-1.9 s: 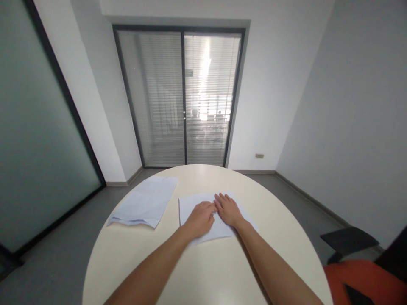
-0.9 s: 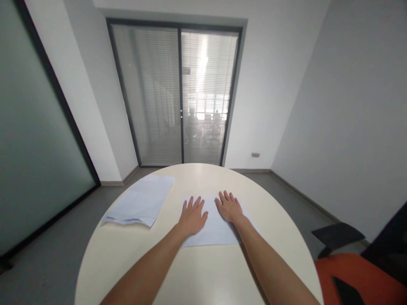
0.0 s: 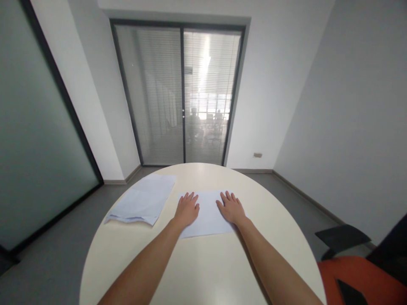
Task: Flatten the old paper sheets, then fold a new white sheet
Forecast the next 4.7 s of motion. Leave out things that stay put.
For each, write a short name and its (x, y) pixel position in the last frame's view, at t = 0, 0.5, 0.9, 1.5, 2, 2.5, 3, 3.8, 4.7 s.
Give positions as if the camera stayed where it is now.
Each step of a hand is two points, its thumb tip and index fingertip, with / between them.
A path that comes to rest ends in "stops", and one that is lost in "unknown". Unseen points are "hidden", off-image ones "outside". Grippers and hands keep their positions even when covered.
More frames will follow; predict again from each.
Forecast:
left hand: (197, 204)/(198, 196) (204, 208)/(200, 197) (200, 206)/(199, 197) (201, 208)/(198, 197) (207, 212)/(201, 199) (196, 204)/(189, 195) (198, 208)/(193, 195) (201, 210)/(192, 199) (201, 209)/(201, 200)
right hand: (217, 201)/(221, 193) (218, 200)/(222, 192) (203, 205)/(204, 197) (214, 200)/(216, 191) (221, 199)/(229, 191) (202, 206)/(206, 196) (218, 202)/(222, 194) (212, 206)/(217, 194) (214, 204)/(211, 202)

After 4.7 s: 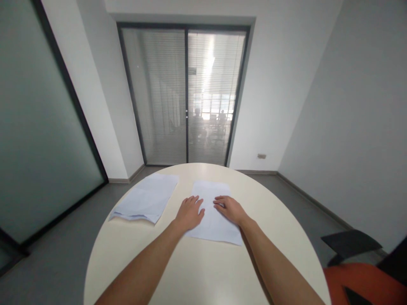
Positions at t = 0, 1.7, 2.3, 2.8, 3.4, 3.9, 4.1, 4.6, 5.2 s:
white paper sheet: (212, 210) (210, 210) (212, 207) (214, 207) (214, 206) (214, 206) (214, 206) (214, 205) (211, 187)
left hand: (203, 209)/(203, 200) (194, 203)/(196, 199) (195, 204)/(197, 199) (195, 202)/(197, 201) (191, 198)/(193, 196) (193, 197)/(194, 196) (192, 197)/(194, 194) (190, 193)/(191, 194) (193, 191)/(193, 191)

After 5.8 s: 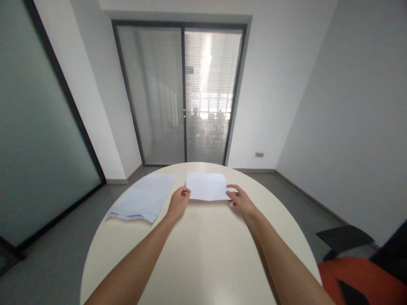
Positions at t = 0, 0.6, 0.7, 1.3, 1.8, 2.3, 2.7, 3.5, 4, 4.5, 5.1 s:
white paper sheet: (207, 187) (206, 197) (206, 200) (208, 208) (209, 210) (207, 209) (206, 210) (205, 209) (203, 209) (200, 209) (198, 210)
left hand: (187, 194)/(190, 192) (185, 199)/(186, 200) (186, 200)/(186, 200) (204, 216)/(204, 202) (205, 214)/(202, 200) (197, 207)/(196, 195) (202, 209)/(200, 198) (200, 206)/(199, 197) (200, 206)/(198, 196) (191, 201)/(191, 192) (193, 200)/(195, 194)
right hand: (226, 192)/(226, 188) (227, 203)/(222, 194) (227, 204)/(221, 198) (215, 193)/(212, 193) (203, 204)/(201, 197) (212, 202)/(220, 193) (207, 206)/(207, 196) (207, 206)/(209, 196) (206, 209)/(203, 198) (202, 210)/(201, 199) (201, 214)/(199, 203)

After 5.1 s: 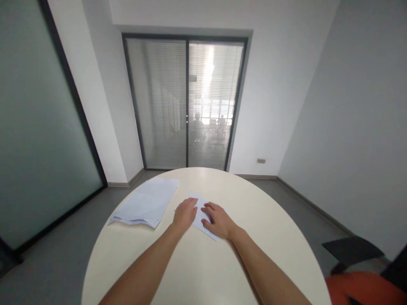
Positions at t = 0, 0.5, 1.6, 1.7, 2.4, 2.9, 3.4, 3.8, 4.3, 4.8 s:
white paper sheet: (201, 217) (202, 217) (206, 226) (206, 227) (207, 224) (205, 225) (205, 224) (204, 219) (202, 214) (202, 213)
left hand: (196, 206)/(198, 200) (199, 210)/(195, 200) (203, 215)/(205, 207) (203, 216)/(206, 208) (203, 214)/(204, 205) (199, 211)/(201, 204) (198, 212)/(199, 202) stops
right hand: (204, 221)/(202, 210) (201, 224)/(201, 207) (208, 211)/(203, 207) (209, 214)/(203, 207) (210, 212)/(206, 208) (204, 219)/(202, 208) (204, 217)/(204, 205) (207, 215)/(203, 208) (202, 221)/(203, 206) (203, 224)/(204, 207)

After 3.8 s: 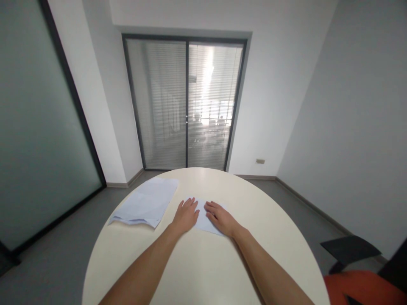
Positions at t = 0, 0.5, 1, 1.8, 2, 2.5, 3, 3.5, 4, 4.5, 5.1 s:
white paper sheet: (204, 219) (203, 213) (203, 213) (204, 211) (204, 215) (204, 220) (208, 213) (208, 214) (207, 211) stops
left hand: (198, 210)/(199, 202) (200, 211)/(199, 202) (199, 210)/(199, 202) (201, 212)/(198, 202) (199, 209)/(200, 202) (201, 213)/(202, 204) (202, 212)/(203, 202) (201, 212)/(201, 202) (202, 215)/(202, 204) (204, 217)/(206, 212) (205, 224)/(205, 214)
right hand: (208, 215)/(203, 208) (202, 220)/(203, 205) (203, 223)/(205, 207) unknown

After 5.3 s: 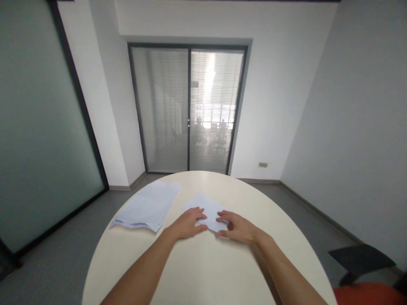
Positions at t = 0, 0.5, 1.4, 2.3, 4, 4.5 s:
left hand: (206, 228)/(207, 218) (205, 217)/(207, 217) (203, 217)/(203, 218) (202, 218)/(203, 219) (205, 219)/(207, 219) (205, 221)/(209, 220)
right hand: (219, 236)/(217, 220) (224, 223)/(220, 221) (226, 218)/(228, 221) (226, 219)/(222, 214) (221, 224)/(215, 223) (222, 221)/(217, 219)

